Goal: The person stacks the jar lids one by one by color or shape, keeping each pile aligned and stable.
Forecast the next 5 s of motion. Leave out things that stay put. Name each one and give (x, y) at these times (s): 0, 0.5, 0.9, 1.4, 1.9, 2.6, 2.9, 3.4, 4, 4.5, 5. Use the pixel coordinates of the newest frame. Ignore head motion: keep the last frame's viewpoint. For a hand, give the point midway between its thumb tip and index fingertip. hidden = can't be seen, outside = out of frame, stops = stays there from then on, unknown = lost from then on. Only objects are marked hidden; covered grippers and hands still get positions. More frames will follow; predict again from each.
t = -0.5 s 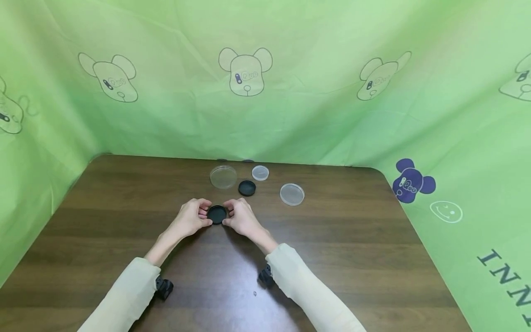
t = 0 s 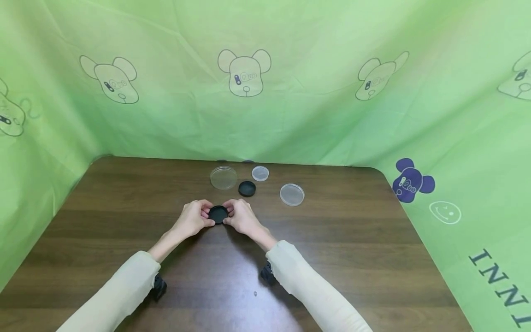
black round lid: (218, 215) (221, 214) (227, 215) (236, 216) (247, 221) (253, 224) stops
left hand: (227, 215) (230, 214) (237, 215) (246, 215) (258, 222) (262, 223) (262, 225) (263, 225) (260, 223) (254, 220) (254, 205)
right hand: (238, 214) (240, 213) (246, 215) (255, 216) (267, 222) (273, 224) (274, 225) (274, 225) (275, 224) (273, 219) (272, 202)

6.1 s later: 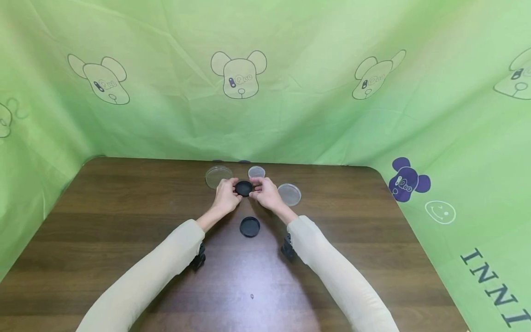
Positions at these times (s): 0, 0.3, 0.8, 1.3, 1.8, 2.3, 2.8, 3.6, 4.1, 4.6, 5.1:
black round lid: (244, 188) (245, 188) (245, 189) (246, 190) (246, 191) (248, 197) (249, 207) (249, 222) stops
left hand: (253, 188) (254, 188) (256, 188) (257, 189) (257, 190) (259, 196) (260, 206) (259, 222) stops
right hand: (264, 187) (264, 187) (263, 188) (263, 188) (264, 189) (268, 197) (268, 207) (268, 222) stops

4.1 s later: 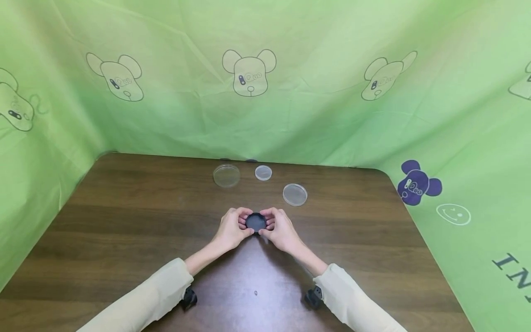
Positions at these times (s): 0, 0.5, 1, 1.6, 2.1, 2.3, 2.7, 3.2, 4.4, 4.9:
left hand: (266, 222) (267, 221) (267, 220) (266, 222) (254, 216) (249, 213) (235, 200) (230, 186) (233, 174) (233, 175)
right hand: (275, 224) (275, 223) (275, 221) (275, 222) (277, 217) (279, 213) (282, 200) (276, 187) (250, 175) (250, 175)

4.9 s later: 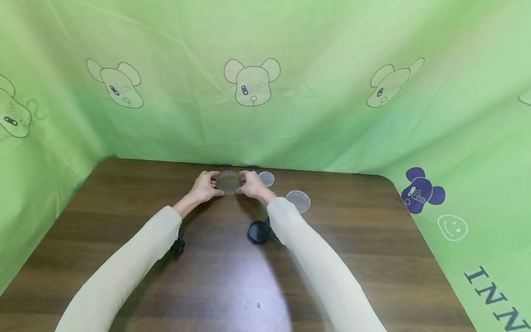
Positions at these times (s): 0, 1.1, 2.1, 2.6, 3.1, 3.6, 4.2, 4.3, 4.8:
large clear lid: (229, 183) (242, 190) (260, 199) stops
left hand: (235, 182) (248, 190) (264, 197) (267, 199) (267, 199) (266, 199) (264, 199) (264, 198) (265, 191)
right hand: (252, 182) (266, 188) (284, 198) (284, 199) (284, 199) (284, 198) (289, 196) (294, 195) (317, 197)

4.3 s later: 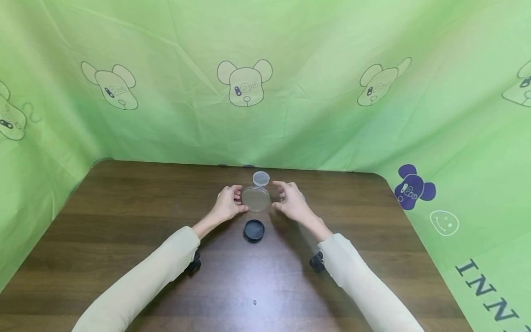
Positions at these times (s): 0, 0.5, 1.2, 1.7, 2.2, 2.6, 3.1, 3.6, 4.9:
medium frosted plastic lid: (295, 200) (295, 200) (293, 199) (294, 200) (294, 199) (294, 199) (294, 200) (294, 198) (273, 196)
left hand: (259, 197) (260, 190) (294, 189) (304, 196) (306, 198) (306, 202) (305, 202) (305, 197) (280, 194)
right hand: (288, 193) (311, 195) (317, 196) (315, 197) (314, 200) (314, 201) (314, 201) (315, 199) (294, 195)

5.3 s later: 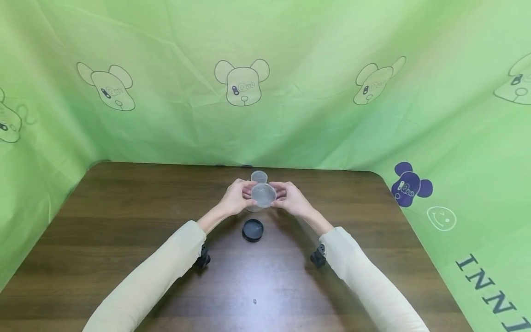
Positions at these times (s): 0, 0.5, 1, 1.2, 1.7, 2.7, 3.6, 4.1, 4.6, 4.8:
medium frosted plastic lid: (264, 195) (256, 195) (255, 194) stops
left hand: (271, 193) (263, 193) (261, 193) (261, 193) (261, 195) (261, 195) (261, 196) (261, 196) (260, 189) (257, 185)
right hand: (285, 194) (276, 193) (275, 193) (275, 194) (274, 195) (274, 196) (274, 196) (275, 196) (274, 195) (276, 191)

